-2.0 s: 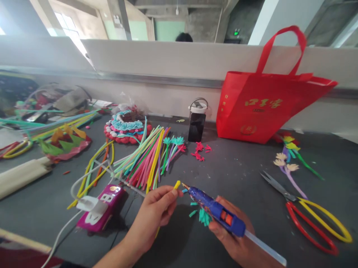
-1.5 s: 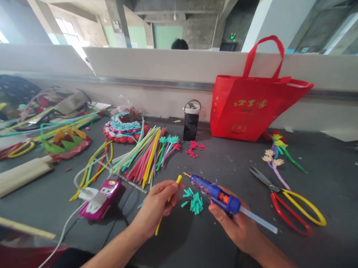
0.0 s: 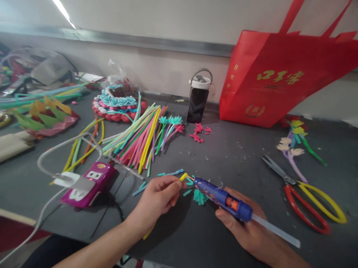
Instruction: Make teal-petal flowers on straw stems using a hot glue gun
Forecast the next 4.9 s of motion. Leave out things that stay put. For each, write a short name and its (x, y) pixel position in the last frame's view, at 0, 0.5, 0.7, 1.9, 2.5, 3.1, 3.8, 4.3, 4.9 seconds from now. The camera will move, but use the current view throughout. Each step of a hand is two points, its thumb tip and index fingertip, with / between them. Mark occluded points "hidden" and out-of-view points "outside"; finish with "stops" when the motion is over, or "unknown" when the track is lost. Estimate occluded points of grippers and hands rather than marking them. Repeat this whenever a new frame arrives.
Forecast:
blue hot glue gun: (223, 199) (223, 199) (225, 198) (217, 187) (214, 189) (238, 191) (224, 190) (226, 186) (228, 191)
yellow straw stem: (166, 203) (166, 204) (166, 204) (164, 211) (167, 208) (173, 199) (171, 181) stops
left hand: (184, 182)/(186, 190) (186, 183)/(187, 191) (186, 182)/(187, 191) (182, 191)/(183, 195) (185, 192)/(184, 195) (191, 178)/(195, 185) (187, 161)/(190, 172) (190, 162)/(191, 173) (190, 163)/(192, 173)
right hand: (219, 211)/(223, 217) (219, 212)/(223, 217) (219, 211)/(222, 214) (219, 207)/(211, 197) (222, 211)/(210, 202) (240, 212)/(230, 206) (219, 200)/(218, 190) (220, 193)/(220, 198) (222, 198)/(220, 189)

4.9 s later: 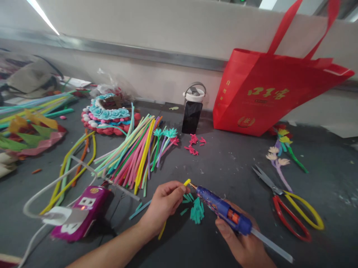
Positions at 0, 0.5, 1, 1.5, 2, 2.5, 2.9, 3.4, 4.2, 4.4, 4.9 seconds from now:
blue hot glue gun: (224, 210) (238, 218) (237, 225) (226, 225) (222, 234) stops
yellow straw stem: (172, 206) (170, 204) (165, 201) (162, 202) (165, 205) (164, 207) (166, 207) (171, 211) (176, 214) stops
left hand: (188, 186)/(190, 194) (183, 185)/(187, 191) (173, 181)/(179, 183) (171, 181)/(176, 182) (174, 184)/(180, 186) (177, 187)/(181, 187) (181, 189)/(181, 190) (188, 196)/(184, 200) (194, 202)/(190, 206) (194, 203)/(191, 208) (195, 203)/(193, 208)
right hand: (219, 221)/(217, 210) (224, 228)/(223, 211) (234, 232)/(241, 219) (233, 236)/(232, 227) (208, 201)/(208, 201) (196, 197)/(195, 202) (203, 202)/(202, 203) (207, 197)/(202, 197) (207, 199)/(204, 194) stops

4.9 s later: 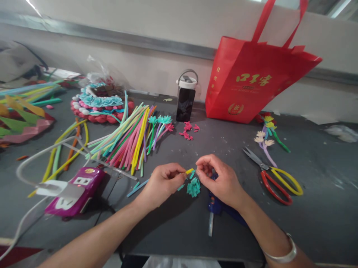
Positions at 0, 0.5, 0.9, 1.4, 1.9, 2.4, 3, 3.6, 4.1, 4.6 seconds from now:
blue hot glue gun: (215, 204) (215, 204) (215, 204) (215, 204) (215, 204) (215, 204) (215, 204) (220, 196) (248, 196) (222, 187)
yellow straw stem: (172, 186) (173, 186) (172, 185) (165, 189) (166, 190) (166, 190) (163, 189) (162, 189) stops
teal petal: (193, 173) (193, 174) (194, 170) (192, 164) (193, 170) (193, 170) (191, 163) (187, 159) stops
left hand: (189, 174)/(188, 180) (188, 175)/(188, 180) (189, 173)/(186, 178) (186, 170)/(185, 175) (189, 173)/(186, 177) (189, 173)/(187, 177) (186, 169)/(186, 175) (182, 167)/(184, 173) stops
right hand: (200, 170)/(198, 167) (200, 170)/(198, 167) (199, 170)/(196, 162) (199, 168)/(197, 163) (198, 168)/(196, 172) (198, 168)/(198, 173) (205, 166)/(204, 161) (230, 210)/(228, 195) (250, 210)/(233, 202) (219, 205)/(210, 194)

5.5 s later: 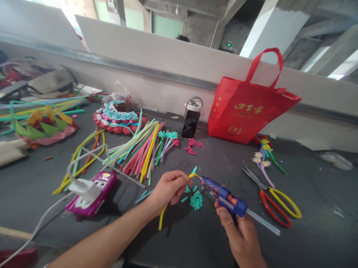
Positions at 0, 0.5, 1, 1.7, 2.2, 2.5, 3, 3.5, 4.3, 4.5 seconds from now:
blue hot glue gun: (223, 197) (223, 198) (223, 197) (236, 203) (230, 205) (227, 211) (221, 215) stops
yellow straw stem: (169, 198) (170, 198) (170, 198) (170, 198) (168, 191) (168, 191) (168, 192) (168, 193) (173, 200) (173, 200)
teal petal: (194, 170) (194, 171) (194, 171) (193, 170) (188, 163) (186, 160) (187, 163) (187, 164) (197, 175) (198, 176)
teal petal: (195, 188) (195, 188) (195, 188) (195, 188) (195, 188) (195, 188) (195, 190) (200, 188) (200, 181) (200, 180)
left hand: (190, 178)/(190, 184) (189, 178)/(190, 184) (190, 177)/(190, 184) (189, 177)/(189, 184) (185, 173)/(186, 178) (183, 169)/(184, 174) (184, 172)/(185, 176) (185, 173)/(186, 178) (193, 181)/(192, 187) (194, 181)/(192, 188)
right hand: (221, 212)/(215, 204) (219, 214)/(214, 206) (221, 213)/(215, 206) (231, 217)/(224, 205) (230, 217)/(235, 205) (232, 222)/(232, 211) (203, 191)/(198, 193) (204, 189)/(201, 191) (206, 180)/(204, 181) (205, 180)/(203, 181)

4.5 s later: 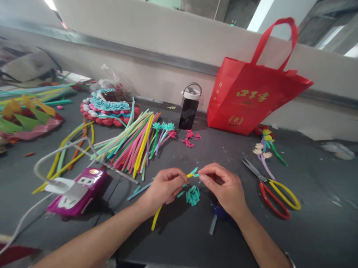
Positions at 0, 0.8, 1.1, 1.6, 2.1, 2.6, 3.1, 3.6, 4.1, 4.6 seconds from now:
yellow straw stem: (166, 198) (166, 197) (166, 197) (166, 196) (165, 194) (167, 199) (187, 178) (185, 181) stops
teal petal: (194, 171) (194, 172) (195, 172) (194, 171) (191, 167) (193, 165) (203, 152) (204, 164) (206, 166) (207, 167)
teal petal: (196, 176) (196, 175) (195, 175) (195, 175) (194, 171) (197, 168) (209, 155) (210, 167) stops
left hand: (189, 177)/(187, 184) (190, 179)/(188, 185) (190, 180)/(188, 184) (189, 177)/(187, 182) (189, 174)/(185, 179) (191, 172)/(190, 178) (202, 161)/(201, 167) (201, 168)/(200, 175) (203, 172)/(202, 179) (203, 172)/(202, 179)
right hand: (201, 175)/(200, 176) (201, 175)/(198, 176) (200, 174)/(197, 176) (200, 174)/(199, 172) (201, 174)/(201, 168) (212, 177)/(213, 169) (218, 173)/(220, 162) (212, 174)/(213, 165) (213, 170)/(211, 173) (212, 172)/(212, 172)

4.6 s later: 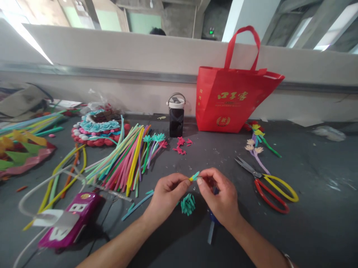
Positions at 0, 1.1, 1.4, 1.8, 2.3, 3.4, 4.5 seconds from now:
blue hot glue gun: (213, 214) (213, 214) (213, 214) (213, 214) (222, 206) (219, 181) (214, 188)
yellow straw stem: (176, 194) (177, 194) (175, 188) (167, 187) (166, 187) (166, 190) (168, 189)
teal petal: (195, 175) (196, 175) (187, 166) (178, 158) (177, 158) (181, 163) (183, 163)
teal petal: (196, 178) (198, 179) (190, 168) (180, 160) (179, 159) (183, 163) (184, 164)
left hand: (191, 181)/(192, 188) (192, 181)/(192, 187) (186, 174)/(185, 177) (177, 167)/(178, 172) (176, 167)/(179, 173) (179, 168)/(180, 175) (182, 169)/(181, 176)
right hand: (200, 179)/(200, 179) (204, 177)/(202, 175) (207, 175)/(204, 171) (211, 193)/(213, 185) (232, 221)/(230, 207) (211, 190)/(207, 188) (206, 196)/(206, 198)

